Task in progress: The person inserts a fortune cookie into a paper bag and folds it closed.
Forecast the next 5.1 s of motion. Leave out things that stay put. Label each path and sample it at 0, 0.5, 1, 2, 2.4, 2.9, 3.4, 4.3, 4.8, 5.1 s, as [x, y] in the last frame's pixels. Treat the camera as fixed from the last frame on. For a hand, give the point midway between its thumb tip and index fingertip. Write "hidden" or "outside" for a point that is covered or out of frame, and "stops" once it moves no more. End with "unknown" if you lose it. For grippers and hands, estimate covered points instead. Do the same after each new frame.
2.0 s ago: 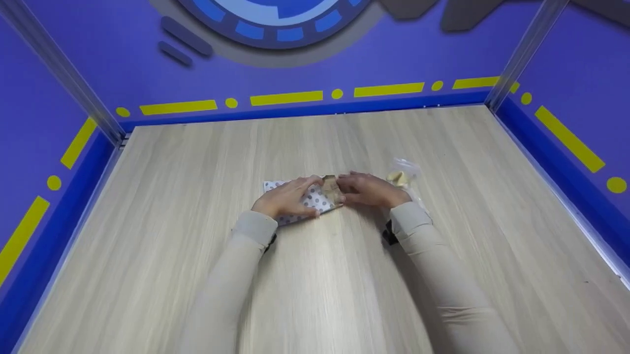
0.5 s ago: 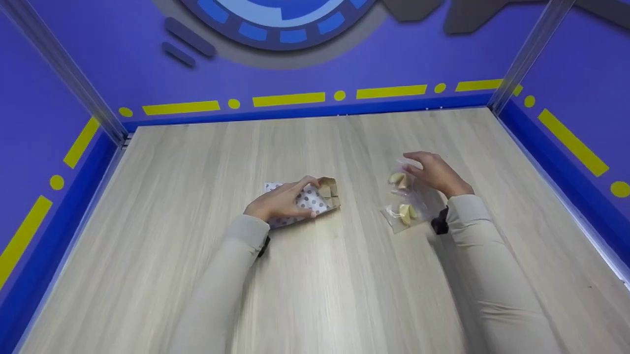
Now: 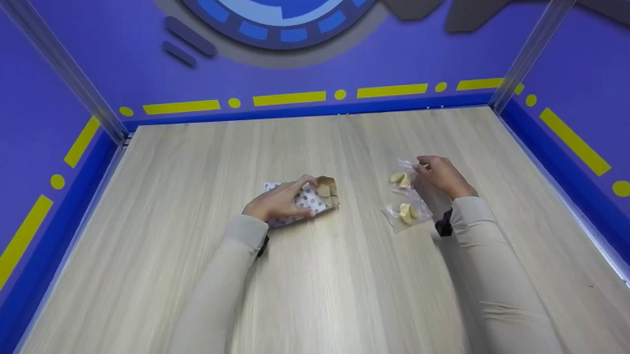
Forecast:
fortune cookie in clear wrapper: [401, 180] [399, 180] [399, 180] [396, 175] [392, 171] [384, 169] [372, 169] [350, 179] [338, 184] [335, 186]
right hand: [417, 167] [419, 174] [420, 178] [421, 178] [416, 173] [407, 171] [395, 171] [373, 181] [361, 185] [357, 187]

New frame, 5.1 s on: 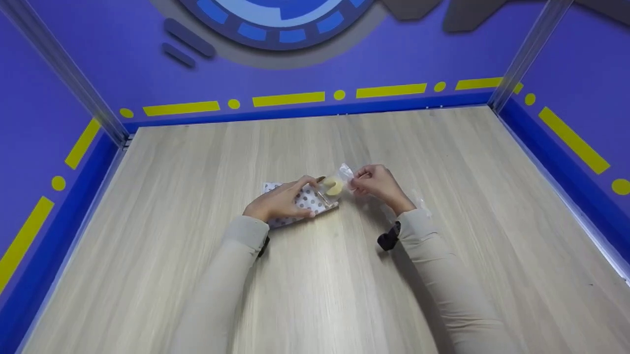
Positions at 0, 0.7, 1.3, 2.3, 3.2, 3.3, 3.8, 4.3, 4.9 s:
right hand: [357, 186] [351, 186] [338, 196] [343, 180] [333, 177] [333, 176] [331, 174] [329, 171] [330, 177]

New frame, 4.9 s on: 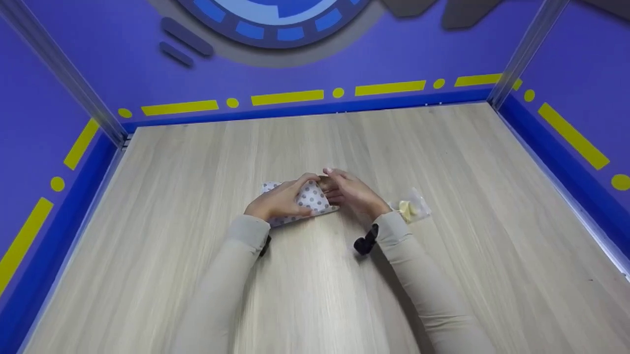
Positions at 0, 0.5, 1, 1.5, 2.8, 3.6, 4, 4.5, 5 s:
fortune cookie in clear wrapper: [407, 209] [407, 209] [407, 209] [407, 209] [406, 210] [404, 206] [398, 200] [390, 193] [381, 188]
right hand: [329, 175] [343, 175] [366, 171] [389, 173] [414, 199] [412, 197] [407, 191] [403, 181] [396, 178]

